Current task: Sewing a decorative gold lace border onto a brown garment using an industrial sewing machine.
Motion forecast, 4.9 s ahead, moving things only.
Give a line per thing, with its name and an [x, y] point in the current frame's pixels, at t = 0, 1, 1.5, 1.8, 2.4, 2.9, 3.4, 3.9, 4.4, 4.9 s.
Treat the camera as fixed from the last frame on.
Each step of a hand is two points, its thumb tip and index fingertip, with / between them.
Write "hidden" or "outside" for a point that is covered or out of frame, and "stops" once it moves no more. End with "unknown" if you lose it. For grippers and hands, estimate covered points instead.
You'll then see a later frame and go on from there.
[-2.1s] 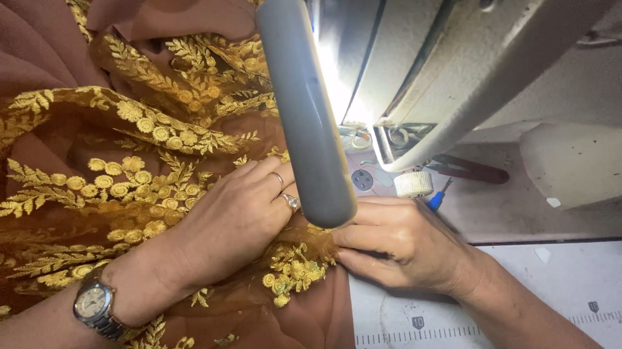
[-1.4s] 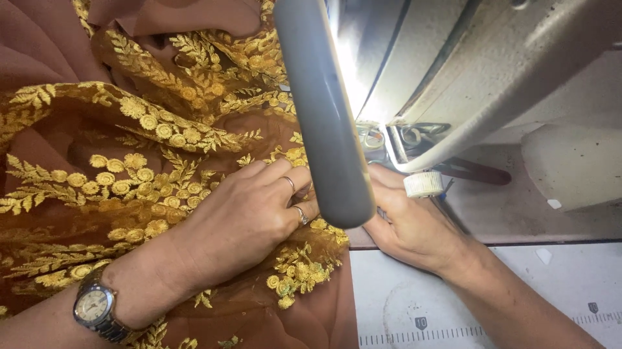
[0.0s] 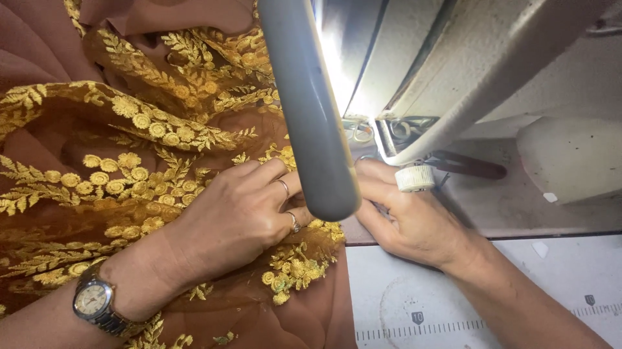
gold embroidered lace fabric: [163, 160] [167, 158] [169, 157] [170, 156] [169, 158] [163, 153] [161, 153] [162, 151] [158, 141] [164, 142]
brown garment: [287, 320] [288, 317] [288, 317] [289, 317] [290, 321] [287, 322] [284, 320] [287, 316] [280, 306] [279, 308]
left hand: [300, 198]/[297, 217] [288, 194]/[267, 222] [292, 196]/[274, 221] [301, 197]/[274, 221] [297, 202]/[284, 215] [314, 247]/[274, 237] [306, 242]/[307, 223] [302, 240]/[291, 226] [295, 231]/[308, 205] [301, 230]/[273, 220]
right hand: [348, 194]/[350, 211] [335, 242]/[328, 238] [334, 241]/[327, 238] [332, 243]/[324, 238] [331, 249]/[332, 249] [352, 198]/[329, 186] [352, 195]/[346, 205] [352, 198]/[340, 201] [351, 191]/[336, 190] [351, 193]/[332, 190]

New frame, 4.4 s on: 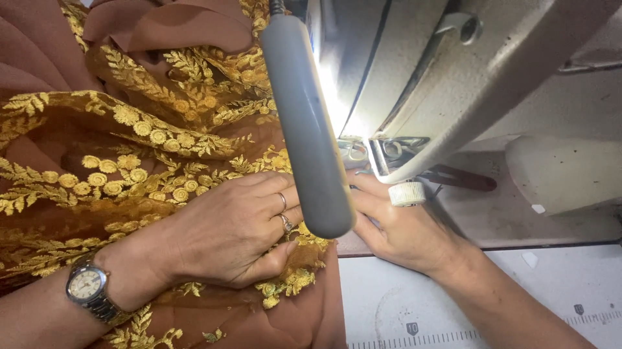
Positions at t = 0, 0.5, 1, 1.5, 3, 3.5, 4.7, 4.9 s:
gold embroidered lace fabric: [160, 161] [164, 162] [165, 161] [162, 154] [122, 233] [69, 230] stops
brown garment: [277, 322] [276, 324] [277, 321] [270, 316] outside outside outside outside
small white tailor's chalk: [537, 208] [537, 208] [537, 208] [537, 208] [537, 208] [537, 208] [452, 238] [432, 245]
left hand: [292, 246]/[305, 220] [299, 245]/[271, 235] [300, 241]/[292, 224] [294, 231]/[315, 200] [297, 339]/[291, 292] [274, 327]/[292, 283] [278, 338]/[284, 312] [262, 327]/[280, 274]
right hand: [347, 206]/[333, 205] [347, 208]/[329, 205] [344, 209]/[338, 214] [346, 209]/[329, 197] outside [577, 232]/[561, 221] [532, 233]/[543, 236] [445, 273]/[428, 239]

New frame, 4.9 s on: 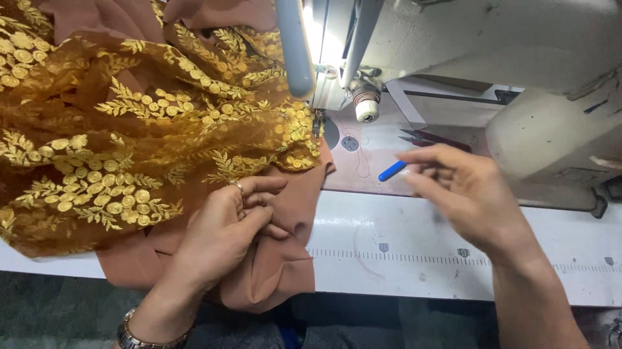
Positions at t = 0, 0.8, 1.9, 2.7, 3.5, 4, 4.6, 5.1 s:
brown garment: [267, 247] [254, 239] [251, 237] [251, 242] [252, 243] [256, 243] [264, 243] [188, 237]
small white tailor's chalk: [404, 173] [305, 176] [307, 158] [307, 149] [301, 154] [286, 165] [286, 176] [307, 166]
left hand: [269, 207]/[285, 183] [251, 231]/[262, 217] [276, 191]/[280, 188] [278, 190]/[280, 192] [277, 189]/[279, 195] [281, 192]/[284, 197] [283, 188]/[279, 187] [295, 196]/[289, 209]
right hand: [406, 180]/[397, 160] [308, 179]/[296, 173] [309, 160]/[309, 157] [311, 152]/[309, 152] [306, 159]/[305, 158] [290, 169]/[290, 172] [292, 180]/[290, 179] [313, 169]/[311, 170]

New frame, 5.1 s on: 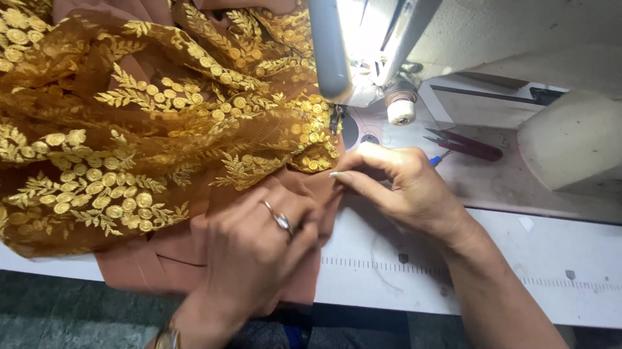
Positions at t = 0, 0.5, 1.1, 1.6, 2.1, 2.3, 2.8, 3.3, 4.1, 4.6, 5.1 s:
gold embroidered lace fabric: [157, 128] [157, 128] [157, 128] [157, 128] [157, 128] [157, 128] [157, 128] [134, 87] [138, 92] [124, 98] [126, 76]
brown garment: [199, 252] [253, 230] [260, 219] [259, 219] [260, 219] [259, 223] [274, 234] [239, 225] [260, 224] [276, 236] [277, 242]
small white tailor's chalk: [333, 174] [364, 201] [359, 228] [357, 230] [378, 234] [398, 222] [445, 193] stops
left hand: [318, 208]/[311, 223] [339, 260]/[352, 230] [342, 254]/[355, 236] [343, 253]/[355, 235] [346, 256]/[356, 237] [344, 260]/[356, 238] [262, 226]/[262, 209] [181, 152]/[194, 112] [213, 161]/[255, 132] [248, 166]/[252, 171] [255, 164]/[239, 169]
right hand: [339, 176]/[336, 177] [369, 207]/[366, 204] [364, 231]/[370, 229] [363, 232]/[373, 230] [382, 236]/[392, 235] [448, 233]/[450, 234] [307, 285]/[306, 252] [337, 275]/[313, 264] [370, 212]/[344, 188] [358, 194]/[328, 179] [371, 214]/[340, 210]

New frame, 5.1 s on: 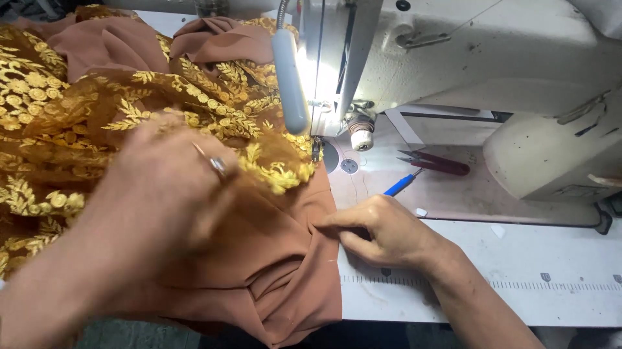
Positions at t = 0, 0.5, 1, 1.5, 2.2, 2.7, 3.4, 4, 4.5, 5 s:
gold embroidered lace fabric: [131, 131] [169, 170] [170, 165] [152, 155] [119, 143] [114, 144] [117, 145] stops
brown garment: [262, 262] [302, 299] [249, 270] [249, 270] [300, 253] stops
left hand: [239, 193]/[224, 198] [272, 299]/[276, 259] [111, 162]/[115, 165] [100, 143]/[104, 134] [298, 241]/[302, 222] [294, 241]/[298, 223] stops
right hand: [347, 232]/[319, 230] [361, 258]/[332, 257] [364, 245]/[345, 243] [366, 237]/[346, 238] [369, 226]/[351, 223] [365, 226]/[350, 223] [366, 229]/[349, 223] [367, 229]/[348, 222] [365, 229]/[348, 223] [358, 231]/[342, 230]

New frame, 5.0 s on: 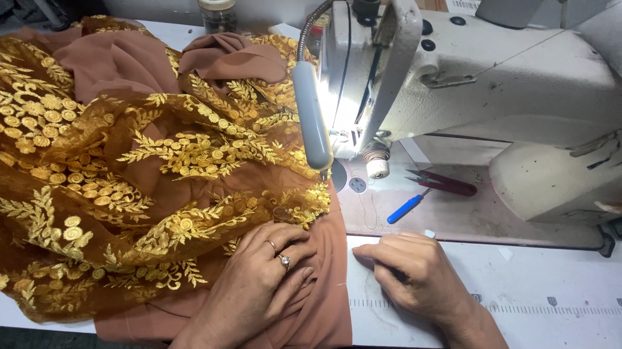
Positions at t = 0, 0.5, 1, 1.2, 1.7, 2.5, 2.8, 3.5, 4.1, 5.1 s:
gold embroidered lace fabric: [146, 174] [148, 179] [131, 185] [132, 182] [137, 189] [143, 190] [142, 190] [131, 188] [130, 185] [166, 183]
brown garment: [319, 279] [317, 285] [280, 299] [267, 302] [317, 304] [314, 306] [314, 307] [268, 298] [266, 295] [306, 290]
left hand: [313, 268]/[315, 247] [308, 271]/[312, 247] [231, 284]/[245, 261] [212, 245]/[209, 216] [249, 340]/[249, 340] [263, 340]/[252, 327] [259, 336]/[248, 329] [212, 214]/[224, 206] [201, 209]/[221, 204] [287, 253]/[288, 226]
right hand: [377, 258]/[360, 256] [362, 270]/[343, 262] [351, 267]/[335, 253] [352, 267]/[337, 255] [351, 265]/[340, 256] [351, 265]/[339, 256] [351, 266]/[337, 256] [352, 264]/[337, 255] stops

